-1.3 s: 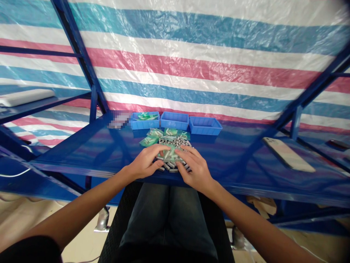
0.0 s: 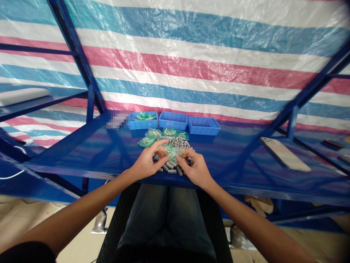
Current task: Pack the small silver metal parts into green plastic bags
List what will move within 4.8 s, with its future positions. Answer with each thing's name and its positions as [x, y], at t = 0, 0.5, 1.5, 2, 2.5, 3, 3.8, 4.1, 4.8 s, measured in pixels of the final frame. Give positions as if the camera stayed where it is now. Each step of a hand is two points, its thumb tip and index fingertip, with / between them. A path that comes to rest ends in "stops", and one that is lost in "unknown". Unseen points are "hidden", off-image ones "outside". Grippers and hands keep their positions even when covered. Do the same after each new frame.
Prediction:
left hand: [168, 157]/[170, 141] [167, 156]/[164, 160] [159, 147]/[166, 148] [163, 150]/[162, 146] [169, 155]/[166, 147] [168, 154]/[165, 155] [167, 155]/[169, 151] [168, 157]/[165, 152] [168, 156]/[168, 150]
right hand: [179, 157]/[180, 160] [179, 156]/[179, 159] [178, 160]/[175, 156] [183, 157]/[180, 147] [180, 159]/[180, 160] [182, 160]/[177, 153] [182, 157]/[183, 154] [183, 163]/[174, 156] [181, 165]/[176, 162]

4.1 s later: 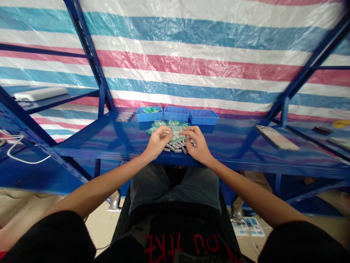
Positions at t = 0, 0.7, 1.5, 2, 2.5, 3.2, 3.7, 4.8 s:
green plastic bag of metal parts: [177, 134] [177, 137] [180, 136] [179, 137] [177, 135] [178, 136] [169, 130] [149, 107]
left hand: [175, 136]/[172, 133] [175, 134]/[175, 132] [176, 135]/[176, 136] [175, 136]/[175, 134] [175, 137]/[172, 126] [175, 141]/[177, 132] [171, 133]/[168, 123] [147, 103]/[149, 101]
right hand: [188, 141]/[180, 135] [186, 142]/[182, 140] [185, 141]/[184, 140] [187, 140]/[185, 139] [185, 144]/[182, 139] [185, 143]/[184, 141] [188, 142]/[187, 138] [187, 140]/[186, 142]

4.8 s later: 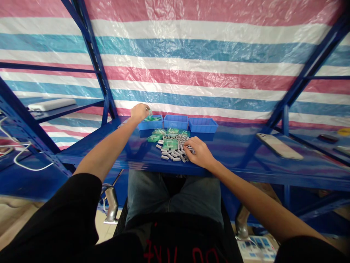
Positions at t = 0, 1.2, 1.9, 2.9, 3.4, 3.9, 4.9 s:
green plastic bag of metal parts: [154, 137] [156, 139] [154, 134] [188, 146] [187, 147] [186, 146] [172, 144]
left hand: [147, 111]/[149, 110] [159, 141]/[158, 137] [149, 129]/[151, 129] unknown
right hand: [185, 148]/[184, 150] [184, 149]/[183, 150] [183, 150]/[183, 152] [183, 147]/[181, 145] [183, 148]/[181, 146] [183, 148]/[179, 145] [185, 147]/[180, 140]

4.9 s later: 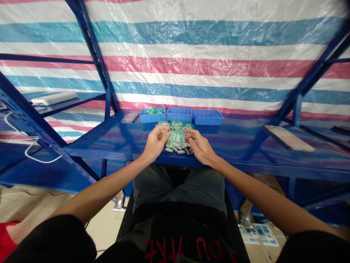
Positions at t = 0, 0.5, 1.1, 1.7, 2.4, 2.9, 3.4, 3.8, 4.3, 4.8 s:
left hand: [171, 133]/[169, 131] [175, 136]/[174, 137] [173, 135]/[175, 139] [175, 141]/[174, 140] [177, 142]/[175, 129] [176, 136]/[174, 139] [173, 136]/[173, 135] [176, 139]/[175, 131] [177, 141]/[174, 131] [176, 138]/[171, 144]
right hand: [189, 140]/[184, 132] [189, 138]/[191, 140] [186, 142]/[184, 137] [190, 142]/[183, 135] [188, 137]/[189, 141] [190, 135]/[190, 141] [187, 138]/[189, 139] [186, 145]/[181, 144] [186, 141]/[185, 139] [188, 138]/[190, 141]

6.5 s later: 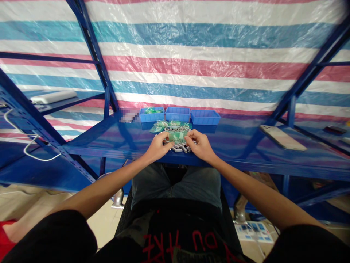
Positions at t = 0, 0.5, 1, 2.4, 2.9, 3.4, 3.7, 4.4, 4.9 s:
green plastic bag of metal parts: [177, 137] [175, 138] [177, 138] [179, 135] [176, 139] [147, 110] [150, 107] [153, 109] [154, 110]
left hand: [173, 142]/[173, 141] [172, 144]/[173, 146] [174, 143]/[175, 142] [171, 141]/[172, 141] [175, 139]/[170, 131] [144, 108]/[139, 105] [146, 103]/[149, 101] [151, 110]/[151, 108] [151, 112]/[150, 113]

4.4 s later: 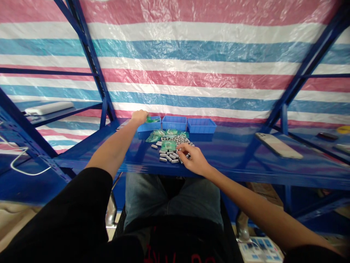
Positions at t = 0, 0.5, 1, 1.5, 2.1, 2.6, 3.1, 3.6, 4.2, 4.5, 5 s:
green plastic bag of metal parts: [155, 136] [155, 136] [158, 136] [171, 133] [176, 146] [175, 147] [176, 148] [175, 147] stops
left hand: [147, 119]/[148, 118] [148, 121]/[147, 123] [163, 132]/[162, 133] [171, 129]/[172, 131] [174, 150]/[173, 147] [173, 149]/[171, 151] [174, 151]/[173, 151] [175, 153]/[172, 156] [174, 153]/[173, 155] [174, 152]/[172, 154] [175, 153]/[175, 152]
right hand: [180, 153]/[176, 150] [179, 153]/[177, 152] [179, 153]/[177, 153] [181, 150]/[179, 148] [184, 145]/[185, 149] [181, 148]/[183, 154] [183, 146]/[185, 150] [180, 149]/[183, 153] stops

